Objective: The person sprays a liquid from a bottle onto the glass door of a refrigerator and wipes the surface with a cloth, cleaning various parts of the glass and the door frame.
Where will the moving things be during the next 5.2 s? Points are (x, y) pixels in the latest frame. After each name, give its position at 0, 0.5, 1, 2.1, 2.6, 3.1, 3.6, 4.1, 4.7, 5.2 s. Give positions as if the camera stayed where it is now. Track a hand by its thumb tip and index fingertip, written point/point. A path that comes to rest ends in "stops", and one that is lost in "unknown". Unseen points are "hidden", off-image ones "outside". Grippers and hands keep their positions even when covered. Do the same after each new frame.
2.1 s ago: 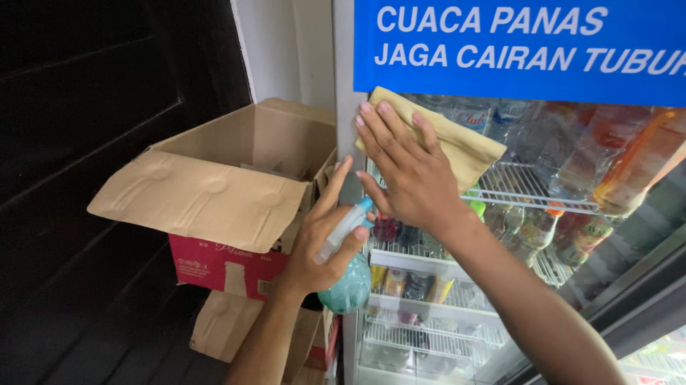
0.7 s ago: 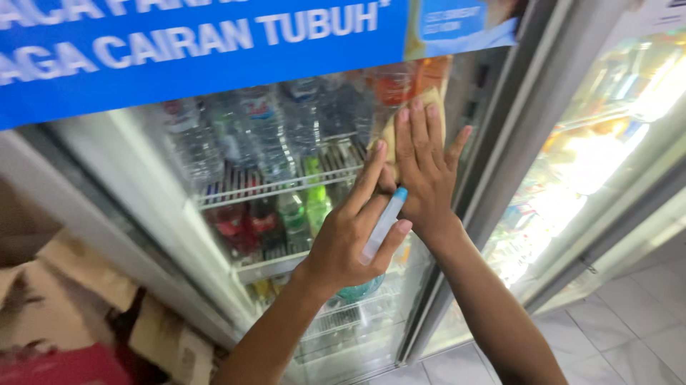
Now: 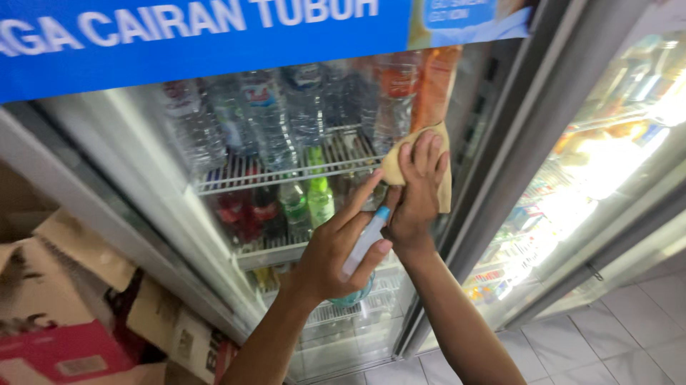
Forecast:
teal spray bottle: (356, 273) (214, 329) (167, 369) (357, 312) (333, 320) (209, 359) (206, 371) (283, 323) (322, 321) (316, 313)
yellow cleaning cloth: (419, 166) (251, 196) (172, 242) (408, 195) (396, 222) (234, 234) (196, 267) (312, 228) (413, 259) (416, 212)
left hand: (388, 245)/(378, 230) (211, 295)/(221, 274) (150, 334)/(168, 309) (384, 283)/(383, 259) (343, 293)/(349, 276) (187, 346)/(206, 311) (199, 344)/(209, 323) (285, 302)/(291, 286) (334, 275)/(340, 273) (317, 289)/(326, 275)
right hand: (397, 177)/(406, 147) (217, 210)/(212, 186) (145, 271)/(114, 252) (396, 215)/(404, 181) (381, 233)/(385, 204) (214, 247)/(186, 224) (182, 292)/(139, 278) (301, 250)/(290, 225) (419, 267)/(432, 241) (391, 227)/(411, 202)

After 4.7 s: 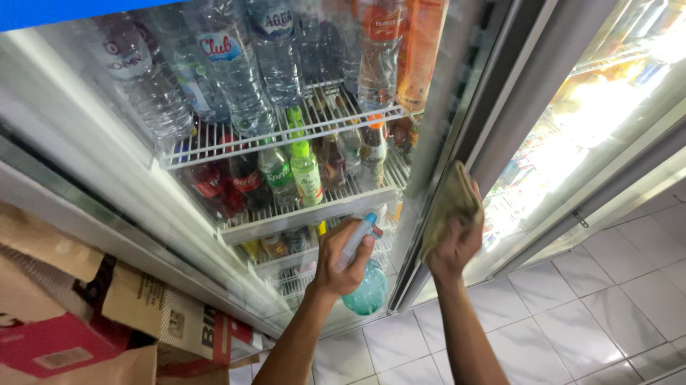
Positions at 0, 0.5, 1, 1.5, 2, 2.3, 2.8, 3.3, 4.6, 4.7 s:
teal spray bottle: (363, 278) (358, 272) (338, 280) (292, 303) (243, 344) (240, 356) (265, 346) (333, 322) (335, 334) (315, 349)
yellow cleaning cloth: (450, 209) (452, 159) (385, 193) (365, 202) (243, 243) (304, 241) (274, 247) (404, 197) (378, 233) (353, 249)
left hand: (372, 232)/(376, 229) (358, 247)/(363, 233) (335, 259)/(340, 243) (272, 291)/(284, 258) (222, 327)/(230, 304) (227, 326)/(238, 308) (253, 313)/(259, 299) (333, 296)/(336, 281) (325, 318)/(333, 300) (301, 332)/(311, 311)
right hand: (456, 217)/(470, 188) (425, 177)/(445, 148) (372, 200)/(379, 172) (343, 219)/(341, 187) (223, 263)/(188, 254) (286, 263)/(254, 260) (256, 265)/(218, 261) (387, 210)/(393, 183) (362, 252)/(367, 225) (336, 271)/(333, 241)

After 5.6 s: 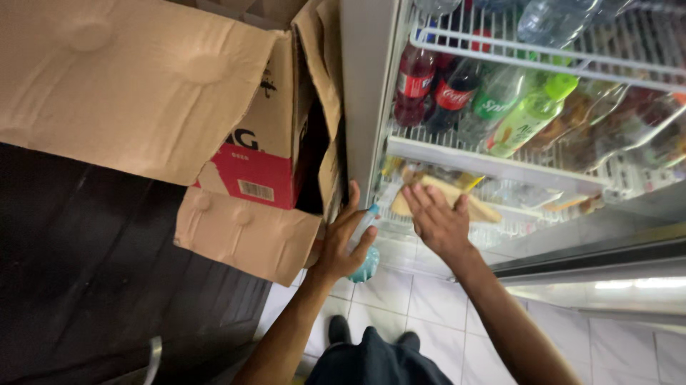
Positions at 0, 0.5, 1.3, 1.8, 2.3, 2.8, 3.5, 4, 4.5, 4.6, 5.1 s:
teal spray bottle: (362, 255) (376, 252) (451, 268) (395, 268) (391, 259) (404, 270) (404, 261) (438, 279) (480, 286) (481, 288) (469, 286)
yellow cleaning cloth: (442, 200) (424, 189) (561, 228) (426, 202) (446, 212) (429, 201) (430, 204) (512, 228) (554, 295) (539, 304) (551, 263)
left hand: (372, 228)/(374, 215) (384, 233)/(383, 217) (461, 246)/(462, 234) (389, 249)/(389, 224) (391, 229)/(391, 211) (387, 242)/(398, 225) (390, 240)/(395, 221) (431, 254)/(434, 223) (501, 259)/(501, 258) (507, 262)/(504, 262) (479, 261)/(481, 255)
right hand: (418, 206)/(406, 188) (400, 203)/(376, 183) (544, 228)/(580, 214) (408, 215)/(415, 188) (432, 218)/(403, 201) (411, 208)/(404, 188) (415, 208)/(401, 190) (497, 234)/(512, 215) (579, 307)/(600, 299) (578, 318)/(580, 302) (552, 271)/(527, 278)

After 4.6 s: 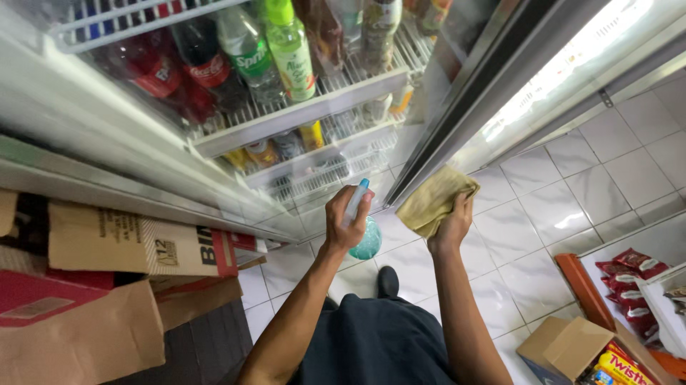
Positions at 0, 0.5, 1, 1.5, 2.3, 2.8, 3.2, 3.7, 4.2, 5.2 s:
teal spray bottle: (362, 230) (355, 234) (341, 237) (347, 247) (274, 283) (232, 315) (240, 301) (261, 297) (271, 295) (228, 313)
yellow cleaning cloth: (435, 201) (423, 160) (405, 146) (353, 179) (289, 201) (240, 229) (334, 190) (310, 205) (336, 186) (204, 254)
left hand: (368, 193)/(369, 193) (349, 208)/(350, 201) (329, 214)/(331, 207) (335, 226)/(336, 216) (255, 268)/(247, 250) (220, 288)/(216, 272) (234, 278)/(234, 264) (256, 271)/(259, 260) (262, 270)/(265, 260) (212, 298)/(209, 282)
right hand: (465, 193)/(465, 177) (426, 167)/(415, 185) (387, 160)/(408, 143) (350, 199)/(346, 176) (279, 221)/(271, 203) (259, 247)/(222, 238) (333, 204)/(322, 191) (313, 215)/(305, 200) (329, 193)/(331, 182) (209, 264)/(182, 260)

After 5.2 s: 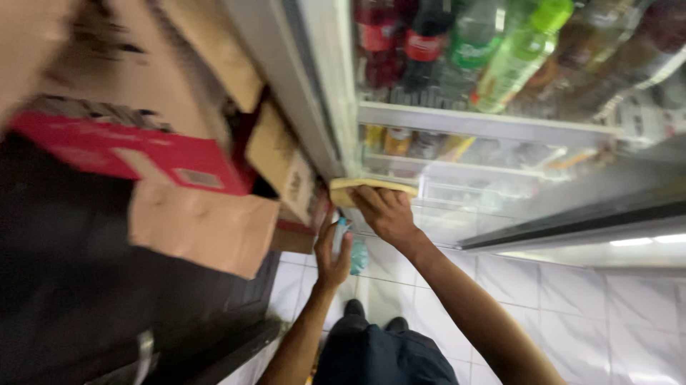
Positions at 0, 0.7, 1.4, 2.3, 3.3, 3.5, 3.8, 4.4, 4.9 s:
teal spray bottle: (353, 252) (421, 268) (552, 276) (489, 214) (276, 224) (280, 222) (285, 224) (315, 218) (446, 239)
yellow cleaning cloth: (370, 192) (532, 183) outside outside outside outside (338, 44) (411, 23) outside
left hand: (350, 232)/(349, 218) (438, 253)/(442, 235) (648, 225)/(638, 206) (573, 139)/(583, 111) (289, 158)/(299, 133) (296, 155)/(306, 136) (309, 164)/(315, 147) (344, 157)/(345, 133) (520, 206)/(520, 173)
right hand: (365, 203)/(353, 186) (519, 203)/(503, 190) outside outside (402, 26)/outside outside (307, 91)/(231, 36) (374, 73)/(323, 9) outside

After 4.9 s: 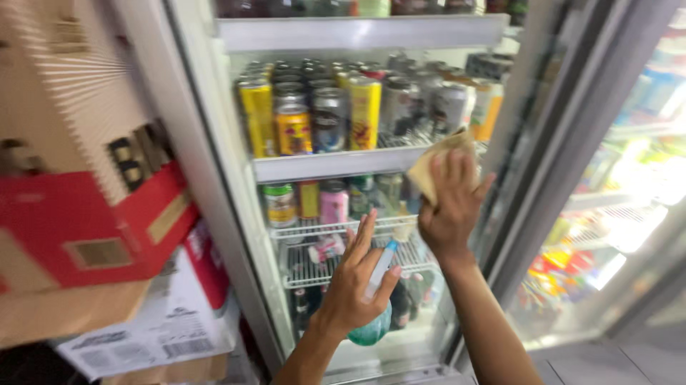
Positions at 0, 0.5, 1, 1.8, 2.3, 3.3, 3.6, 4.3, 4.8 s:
teal spray bottle: (371, 310) (361, 315) (310, 337) (299, 359) (325, 341) (404, 305) (399, 306) (263, 373) outside
yellow cleaning cloth: (444, 167) (441, 194) (322, 212) (301, 243) (349, 237) (487, 236) (466, 223) (286, 272) (297, 293)
left hand: (396, 271)/(390, 255) (384, 277)/(377, 265) (308, 303)/(307, 290) (303, 305)/(298, 292) (339, 305)/(333, 286) (421, 261)/(421, 262) (407, 271)/(409, 268) (233, 364)/(245, 335) (227, 373)/(242, 355)
right hand: (433, 194)/(437, 159) (425, 211)/(432, 184) (315, 238)/(294, 213) (290, 254)/(267, 236) (349, 256)/(338, 230) (480, 237)/(484, 224) (445, 231)/(462, 210) (270, 286)/(259, 265) (293, 308)/(266, 291)

